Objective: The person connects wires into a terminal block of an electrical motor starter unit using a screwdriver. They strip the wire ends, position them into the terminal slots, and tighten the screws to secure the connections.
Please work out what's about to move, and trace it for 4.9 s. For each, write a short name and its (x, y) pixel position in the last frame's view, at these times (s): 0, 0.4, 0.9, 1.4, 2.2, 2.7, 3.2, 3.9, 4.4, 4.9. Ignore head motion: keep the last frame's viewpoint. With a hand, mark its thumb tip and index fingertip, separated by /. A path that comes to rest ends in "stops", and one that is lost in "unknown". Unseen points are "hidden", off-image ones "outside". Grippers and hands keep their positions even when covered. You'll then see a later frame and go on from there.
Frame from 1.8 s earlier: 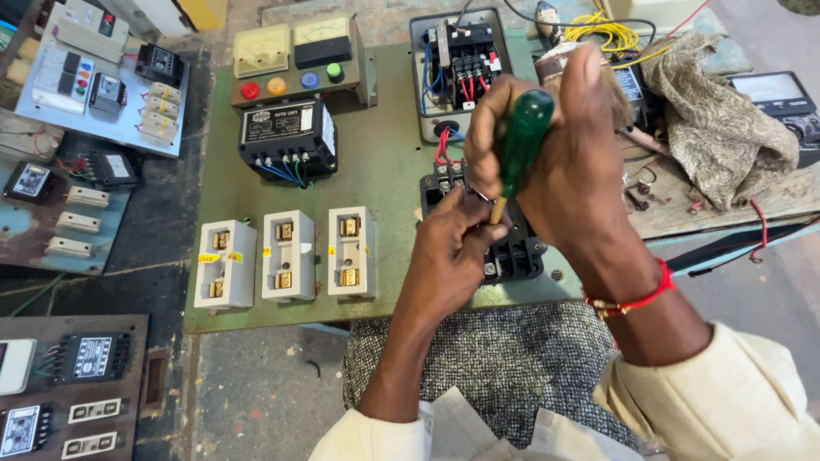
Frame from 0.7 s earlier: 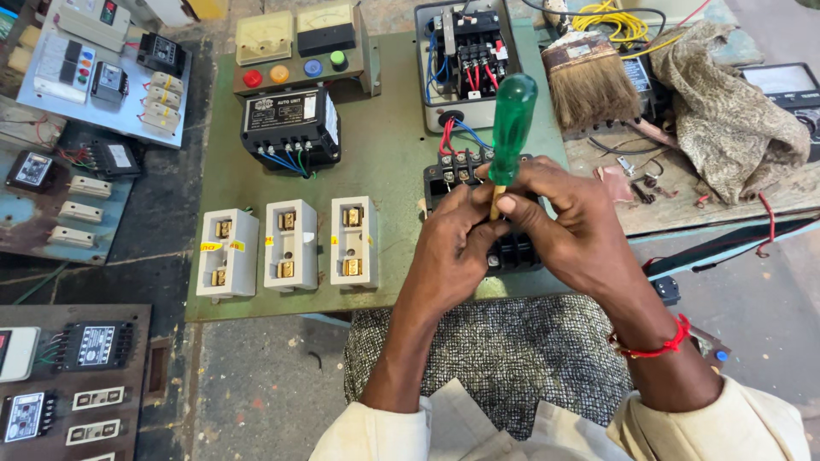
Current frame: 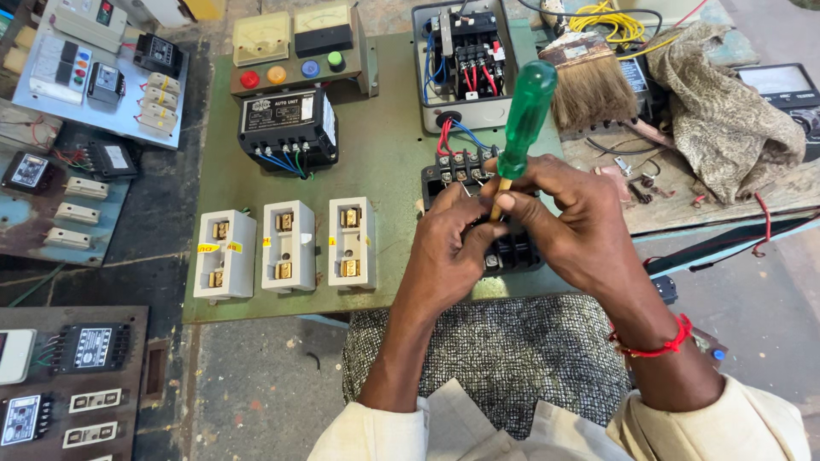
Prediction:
green-handled screwdriver: (512, 160) (521, 163) (519, 155) (534, 170) (531, 167) (527, 171) (541, 170) (627, 181) (599, 187) (574, 193)
left hand: (498, 227)/(500, 214) (491, 236)/(489, 208) (480, 257)/(482, 234) (485, 256)/(482, 227) (487, 256)/(481, 227) (486, 256)/(481, 231) (487, 252)/(483, 228) (484, 245)/(481, 229) (477, 242)/(481, 232) (474, 241)/(482, 226)
right hand: (498, 203)/(492, 186) (502, 204)/(493, 180) (503, 200)/(499, 190) (505, 206)/(505, 188) (500, 210)/(500, 186) (511, 205)/(499, 183) (513, 206)/(507, 187) (627, 200)/(631, 192) (576, 212)/(576, 194) (505, 246)/(494, 227)

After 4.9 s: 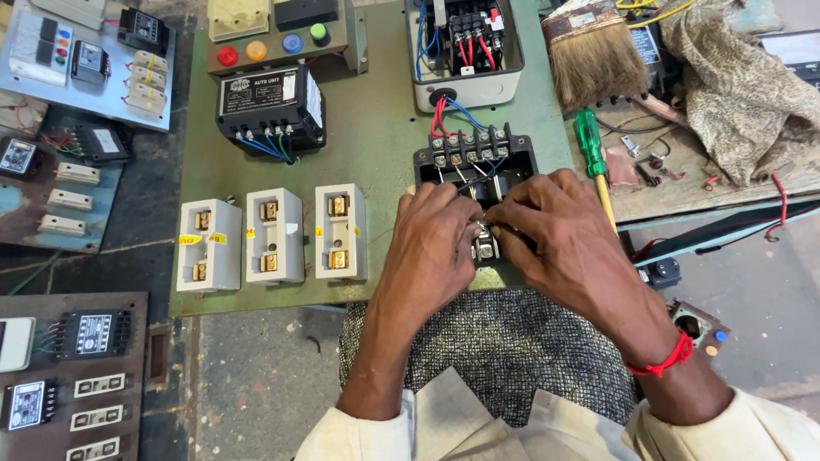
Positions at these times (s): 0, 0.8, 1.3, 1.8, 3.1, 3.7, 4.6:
short white wire: (497, 192) (471, 202) (471, 228) (482, 216) (488, 201) (490, 210) (481, 214)
small metal terminal screw: hidden hidden hidden hidden (442, 254) (443, 265) (422, 267)
left hand: (468, 232)/(476, 215) (448, 243)/(451, 227) (446, 251)/(452, 231) (439, 244)/(439, 226) (445, 261)/(429, 248) (439, 272)/(434, 267) (425, 273)/(419, 242)
right hand: (501, 237)/(489, 217) (484, 240)/(482, 226) (484, 244)/(479, 224) (495, 212)/(496, 207) (460, 252)/(449, 236) (458, 266)/(447, 254) (477, 256)/(472, 234)

